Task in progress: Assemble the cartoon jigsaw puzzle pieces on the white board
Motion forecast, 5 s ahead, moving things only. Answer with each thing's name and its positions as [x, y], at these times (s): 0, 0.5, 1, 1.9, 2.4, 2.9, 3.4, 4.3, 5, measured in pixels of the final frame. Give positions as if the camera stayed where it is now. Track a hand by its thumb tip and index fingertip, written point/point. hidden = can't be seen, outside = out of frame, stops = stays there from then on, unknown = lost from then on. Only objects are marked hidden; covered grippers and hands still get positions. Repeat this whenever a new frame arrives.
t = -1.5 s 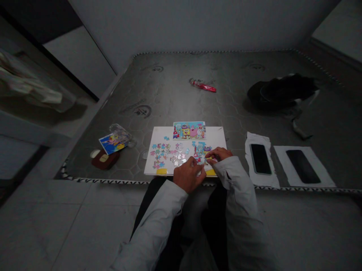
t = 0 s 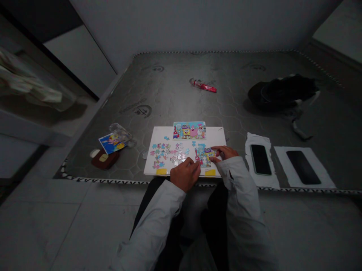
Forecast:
left hand: [198, 166]/[200, 162] [198, 167]/[200, 163] [201, 178]/[202, 176] [171, 172]/[169, 174] [176, 172]/[175, 175] [182, 173]/[180, 176] [184, 172]/[182, 175] [188, 172]/[186, 176] [189, 172]/[187, 175]
right hand: [211, 157]/[211, 149] [211, 158]/[211, 149] [211, 156]/[212, 148] [210, 157]/[214, 149] [210, 158]/[213, 150] [210, 156]/[213, 149] [215, 140]/[218, 143] [217, 147]/[218, 150] [223, 144]/[226, 146]

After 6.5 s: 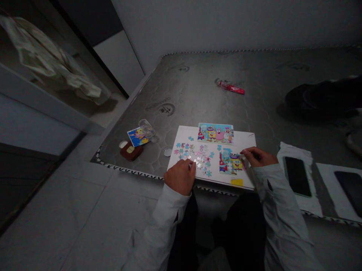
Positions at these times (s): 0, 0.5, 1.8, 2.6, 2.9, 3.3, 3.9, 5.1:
left hand: [192, 164]/[192, 165] [197, 160]/[194, 162] [184, 147]/[185, 146] [180, 151]/[183, 148] [187, 155]/[188, 150] [187, 151]/[186, 149] [189, 152]/[186, 149] [193, 142]/[191, 138]
right hand: [243, 149]/[242, 153] [241, 149]/[239, 151] [238, 140]/[240, 151] stops

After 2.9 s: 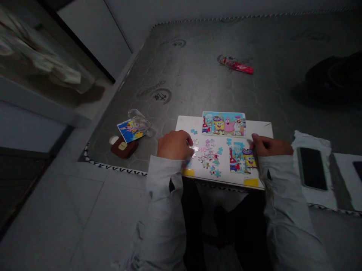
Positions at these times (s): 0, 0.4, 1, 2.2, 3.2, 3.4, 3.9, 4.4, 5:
small multicolored puzzle piece: hidden hidden hidden [197, 135] [219, 132] [235, 143] [247, 151] [240, 159] [239, 158]
left hand: [190, 153]/[190, 146] [190, 147]/[188, 144] [192, 148]/[189, 144] [196, 136]/[193, 131] [208, 130]/[212, 127] [230, 142]/[231, 140] [245, 155]/[242, 157] [234, 157]/[234, 156] [234, 157]/[233, 156]
right hand: [251, 133]/[252, 146] [252, 133]/[251, 145] [252, 134]/[251, 145] [253, 133]/[250, 146] [254, 133]/[249, 145] [247, 141]/[244, 146] [244, 149]/[244, 152] [239, 160]/[243, 159] [238, 158]/[244, 161]

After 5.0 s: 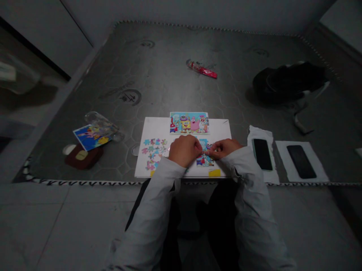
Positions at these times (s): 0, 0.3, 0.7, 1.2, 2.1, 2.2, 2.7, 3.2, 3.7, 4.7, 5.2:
left hand: [200, 152]/[199, 152] [201, 152]/[199, 152] [201, 152]/[199, 152] [200, 153]/[199, 152] [200, 152]/[199, 152] [200, 152]/[199, 152] [200, 152]/[199, 151] [196, 144]/[194, 144] [188, 146]/[183, 148] [164, 200]/[164, 203] [159, 202]/[161, 204]
right hand: [205, 153]/[211, 155] [204, 153]/[211, 156] [205, 154]/[213, 156] [209, 160]/[215, 161] [207, 156]/[214, 159] [208, 157]/[215, 159] [209, 157]/[216, 159] [223, 131]/[226, 143] [220, 131]/[221, 141] [210, 134]/[212, 136] [193, 139]/[196, 135]

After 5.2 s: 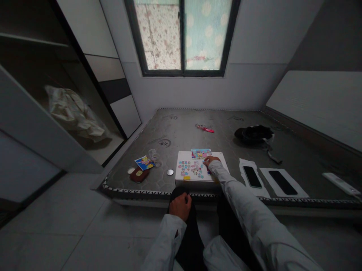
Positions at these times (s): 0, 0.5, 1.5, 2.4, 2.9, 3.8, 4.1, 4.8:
right hand: [204, 164]/[205, 162] [204, 164]/[205, 162] [192, 160]/[195, 158] [208, 163]/[211, 163] [211, 165]/[213, 166] [214, 166]/[217, 168] [219, 176]/[221, 177] [231, 186]/[233, 188]

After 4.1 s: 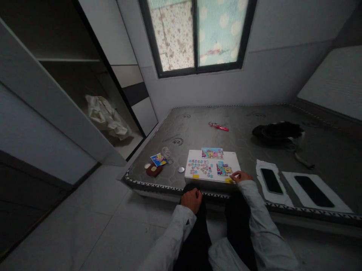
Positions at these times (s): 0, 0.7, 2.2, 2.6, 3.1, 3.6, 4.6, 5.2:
left hand: [198, 192]/[198, 197] [202, 194]/[202, 198] [203, 194]/[203, 199] [192, 168]/[190, 167] [191, 166]/[189, 164] stops
right hand: [230, 176]/[232, 178] [242, 188]/[245, 191] [249, 191]/[249, 196] [250, 193]/[247, 200] stops

